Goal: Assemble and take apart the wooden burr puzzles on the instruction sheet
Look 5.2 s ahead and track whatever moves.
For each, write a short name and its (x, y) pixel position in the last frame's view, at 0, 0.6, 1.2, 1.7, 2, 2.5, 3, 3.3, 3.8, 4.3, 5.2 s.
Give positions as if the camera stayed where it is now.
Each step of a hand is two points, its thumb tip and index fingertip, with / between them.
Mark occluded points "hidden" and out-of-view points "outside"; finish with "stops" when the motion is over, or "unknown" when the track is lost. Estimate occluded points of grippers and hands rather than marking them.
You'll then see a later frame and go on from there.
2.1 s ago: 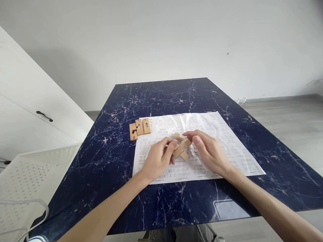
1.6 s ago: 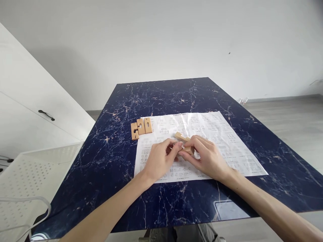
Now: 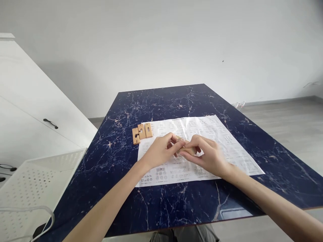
pale notched wooden bar marked 3: (174, 147) (172, 142) (170, 147) (168, 146) (175, 151) (157, 152) (141, 152) stops
pale notched wooden bar: (189, 150) (179, 143) (187, 130) (180, 139) (180, 147) (160, 144) (143, 142) stops
pale notched wooden bar: (181, 141) (181, 141) (181, 141) (181, 141) (176, 147) (155, 147) (142, 146) stops
left hand: (187, 142)/(181, 148) (176, 136)/(175, 143) (170, 134)/(170, 142) (164, 136)/(167, 138) (183, 156)/(183, 144) (167, 144)/(164, 145) (168, 148)/(174, 145) (184, 160)/(188, 146) stops
right hand: (182, 152)/(187, 153) (177, 150)/(176, 150) (192, 127)/(192, 130) (184, 137)/(183, 142) (189, 128)/(184, 135) (186, 132)/(184, 139) (185, 134)/(185, 141) (183, 137)/(183, 142) (182, 140)/(181, 144) stops

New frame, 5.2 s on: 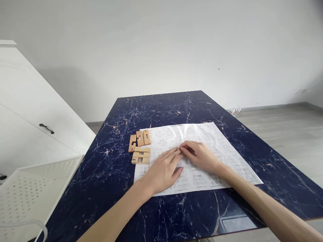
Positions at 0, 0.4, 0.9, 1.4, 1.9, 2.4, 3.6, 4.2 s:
left hand: (184, 168)/(187, 156) (183, 168)/(187, 156) (183, 168)/(186, 156) (184, 168)/(187, 156) (184, 167)/(187, 156) (184, 168)/(187, 157) (165, 146)/(150, 131) (165, 148)/(149, 135)
right hand: (182, 148)/(180, 153) (182, 148)/(180, 152) (182, 148)/(180, 152) (183, 148)/(180, 152) (182, 148)/(180, 152) (184, 147)/(182, 154) (186, 144)/(192, 154) (184, 147)/(192, 156)

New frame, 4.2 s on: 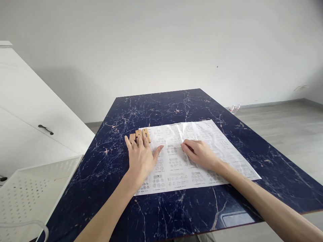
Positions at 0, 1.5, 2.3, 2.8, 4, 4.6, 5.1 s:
flat wooden plate with side notch, marked 1: (133, 138) (144, 136) (167, 141) hidden (172, 145) stops
flat wooden plate with side notch: (139, 136) (150, 135) (173, 144) (176, 151) (180, 152) stops
flat wooden plate with closed slot: (146, 135) (156, 136) (179, 148) (183, 160) (187, 159) stops
left hand: (164, 146)/(148, 134) (165, 147)/(155, 137) (177, 164)/(180, 150) (182, 169)/(184, 151) (153, 150)/(155, 137) (173, 157)/(176, 147) (171, 154)/(173, 145)
right hand: (183, 145)/(191, 153) (183, 146)/(191, 154) (186, 141)/(188, 147) (181, 147)/(174, 143) (189, 138)/(186, 139) (186, 138)/(186, 148) (184, 141)/(186, 148)

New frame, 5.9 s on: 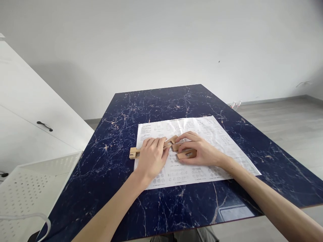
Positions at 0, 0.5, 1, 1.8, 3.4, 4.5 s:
flat wooden plate with side notch, marked 1: (170, 142) (169, 141) (171, 138) (180, 144) stops
flat wooden plate with closed slot: (187, 154) (187, 153) (194, 141) (190, 140) hidden hidden
left hand: (167, 147)/(168, 142) (167, 147)/(167, 141) (168, 143)/(166, 145) (178, 147)/(175, 152) (177, 147)/(173, 153) (179, 148)/(175, 155)
right hand: (181, 159)/(181, 157) (179, 158)/(183, 156) (191, 129)/(188, 137) (193, 127)/(178, 137) unknown

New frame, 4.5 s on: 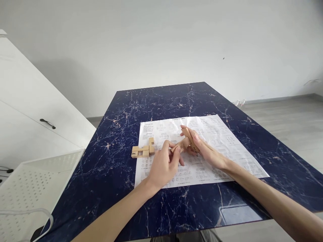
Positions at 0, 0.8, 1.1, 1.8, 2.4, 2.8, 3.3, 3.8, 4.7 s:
flat wooden plate with side notch, marked 1: (182, 145) (179, 145) (177, 147) (175, 143) (177, 145) (176, 146) (176, 146) (174, 144) (168, 134)
flat wooden plate with closed slot: hidden (189, 138) (184, 139) (181, 137) (180, 137) (179, 138) (179, 138) (177, 140) (169, 135)
left hand: (182, 148)/(179, 154) (182, 148)/(179, 155) (184, 148)/(179, 155) (180, 143)/(176, 150) (184, 146)/(180, 152) (183, 145)/(179, 153) (184, 145)/(180, 152) (181, 143)/(179, 151) (169, 136)/(166, 147)

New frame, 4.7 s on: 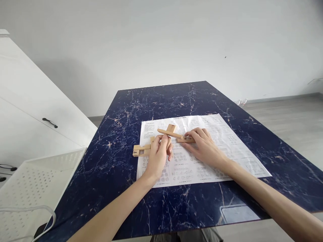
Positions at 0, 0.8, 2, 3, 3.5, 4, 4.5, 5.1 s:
flat wooden plate with side notch, marked 1: (169, 133) (172, 135) (172, 138) (173, 135) (175, 136) (179, 141) stops
flat wooden plate with side notch: (186, 140) (186, 142) (184, 131) (180, 137) (180, 135) (179, 137) (179, 136) (177, 140)
flat wooden plate with closed slot: (170, 134) (173, 135) (174, 135) (173, 134) (175, 134) (181, 138) (185, 136) (185, 139)
left hand: (170, 134)/(167, 146) (172, 135)/(171, 146) (171, 135)/(170, 148) (173, 136)/(171, 149) (173, 136)/(175, 148) (179, 140)/(181, 154) (191, 150)/(190, 150) (189, 150)/(179, 161)
right hand: (183, 144)/(184, 138) (182, 144)/(183, 140) (193, 133)/(186, 137) (190, 137)/(186, 144) (189, 136)/(185, 144) (187, 138)/(184, 145) (188, 137)/(186, 146) (189, 142)/(186, 155)

